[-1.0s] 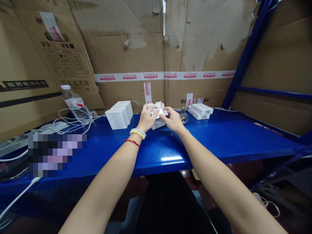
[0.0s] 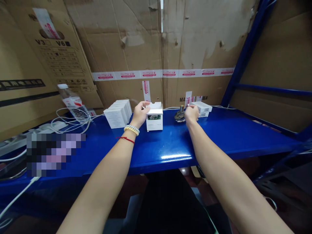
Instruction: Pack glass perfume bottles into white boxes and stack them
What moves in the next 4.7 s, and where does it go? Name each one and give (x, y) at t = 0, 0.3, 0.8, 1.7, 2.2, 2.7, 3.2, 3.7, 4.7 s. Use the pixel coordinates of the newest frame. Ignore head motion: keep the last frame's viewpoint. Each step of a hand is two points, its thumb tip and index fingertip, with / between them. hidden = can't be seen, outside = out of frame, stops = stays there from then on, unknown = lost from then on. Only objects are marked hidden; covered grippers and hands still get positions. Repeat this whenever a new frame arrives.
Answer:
white box with dark green flower picture: (155, 118) (144, 111) (138, 110) (138, 112) (137, 111) (134, 111) stops
white box with yellow flower picture: (203, 107) (203, 107) (203, 107) (196, 107) (201, 96) (167, 95) (158, 115) (163, 112) (164, 116)
glass perfume bottle with gold top: (180, 116) (179, 116) (171, 116) (169, 116) (169, 116) (169, 116) (169, 116) (169, 116) hidden
left hand: (149, 108)/(149, 104) (136, 104)/(135, 100) (126, 103)/(124, 98) (134, 108)/(132, 103) (136, 104)/(130, 97) (161, 105)/(158, 99) (161, 116)/(155, 105) (158, 116)/(160, 114) (161, 119)/(155, 114)
right hand: (187, 110)/(188, 106) (178, 117)/(181, 111) (172, 120)/(175, 116) (194, 109)/(207, 103) (214, 98)/(206, 100) (186, 94)/(172, 99) (176, 107)/(178, 104) (167, 113)/(170, 103) (172, 115)/(163, 114)

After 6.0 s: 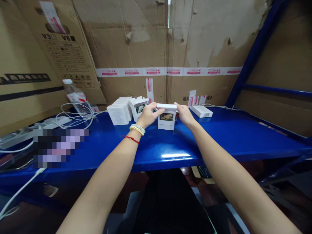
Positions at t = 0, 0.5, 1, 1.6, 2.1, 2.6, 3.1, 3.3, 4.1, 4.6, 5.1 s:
white box with yellow flower picture: (167, 117) (160, 117) (163, 122) (166, 122) (167, 121) (163, 118) (165, 118) (167, 118) (168, 124) stops
glass perfume bottle with gold top: hidden hidden hidden (175, 114) (185, 112) (184, 115) (184, 114) (184, 101) (177, 104) (175, 106) (175, 107)
left hand: (163, 109)/(164, 110) (156, 108)/(154, 105) (157, 105)/(158, 106) (159, 111)/(161, 109) (170, 119)/(166, 111) (159, 116)/(158, 103) (159, 116)/(163, 112) (160, 116)/(164, 112) (165, 114)/(168, 111) stops
right hand: (173, 103)/(173, 112) (170, 106)/(165, 112) (167, 117)/(164, 111) (174, 117)/(175, 111) (178, 115)/(187, 109) (184, 114)/(188, 112) (184, 114)/(185, 114) (183, 100)/(185, 100) (177, 104)/(178, 105) (175, 106)/(177, 109) (174, 110)/(176, 97)

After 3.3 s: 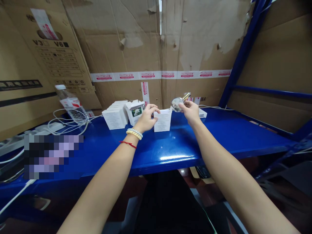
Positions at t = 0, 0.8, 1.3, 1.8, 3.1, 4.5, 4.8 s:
glass perfume bottle with gold top: (178, 103) (172, 107) (170, 109) (170, 109) hidden hidden hidden
left hand: (156, 119)/(160, 115) (161, 117)/(164, 114) (160, 116)/(164, 113) (161, 116)/(165, 113) (160, 114)/(161, 107) (159, 112)/(158, 109) (156, 112)/(159, 110)
right hand: (178, 103)/(180, 102) (172, 106)/(173, 108) (170, 109)/(172, 111) (169, 113)/(171, 100) (166, 116)/(166, 109) (169, 110)/(170, 106) (168, 110)/(170, 110)

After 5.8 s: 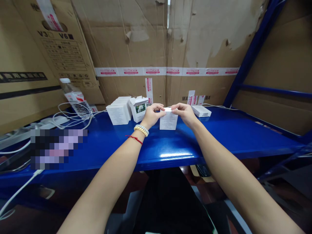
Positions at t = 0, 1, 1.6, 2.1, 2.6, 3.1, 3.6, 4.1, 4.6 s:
white box with yellow flower picture: (169, 119) (169, 119) (167, 120) (137, 125) (113, 120) stops
left hand: (166, 113)/(163, 111) (166, 116)/(164, 111) (166, 125)/(167, 116) (135, 130)/(138, 123) (114, 123)/(107, 116) (112, 121)/(105, 114) unknown
right hand: (171, 112)/(173, 110) (170, 115)/(174, 112) (175, 112)/(175, 107) (172, 116)/(171, 113) (170, 120)/(168, 118) (170, 122)/(167, 120) (172, 120)/(170, 119) (179, 116)/(177, 117) (190, 116)/(190, 113)

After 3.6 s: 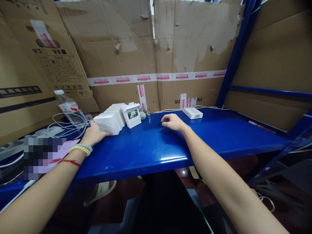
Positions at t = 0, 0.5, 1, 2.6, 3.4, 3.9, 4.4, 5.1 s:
white box with light green flower picture: (193, 113) (193, 113) (194, 113) (173, 118) (160, 118) (157, 115) (158, 117) (156, 118)
right hand: (163, 124)/(162, 124) (171, 120)/(170, 120) (182, 119)/(183, 116) (182, 122)/(183, 115) (173, 127)/(169, 113) (163, 129)/(159, 111) (163, 122)/(159, 110) (157, 120)/(157, 118)

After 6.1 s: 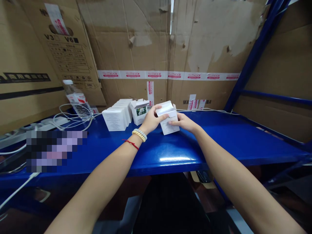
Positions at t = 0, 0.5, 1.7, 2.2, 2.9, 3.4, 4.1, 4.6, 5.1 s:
white box with dark green flower picture: (140, 112) (140, 112) (141, 113) (138, 103) (174, 108) (178, 108) (184, 109) stops
white box with light green flower picture: (169, 119) (172, 117) (184, 112) (185, 114) (191, 108) (193, 105) (149, 113) (139, 107) (137, 109)
left hand: (167, 115)/(162, 108) (173, 119)/(170, 105) (139, 113)/(129, 102) (137, 107)/(130, 99) (172, 109)/(170, 105) (174, 114)/(171, 104) (152, 112)/(146, 103) (141, 109)/(136, 102) (139, 110)/(135, 98)
right hand: (168, 123)/(167, 117) (168, 122)/(173, 107) (185, 115)/(183, 106) (182, 117)/(188, 107) (196, 109)/(185, 104) (195, 107)/(185, 103) (151, 123)/(154, 107) (159, 119)/(158, 112) (156, 117)/(156, 113)

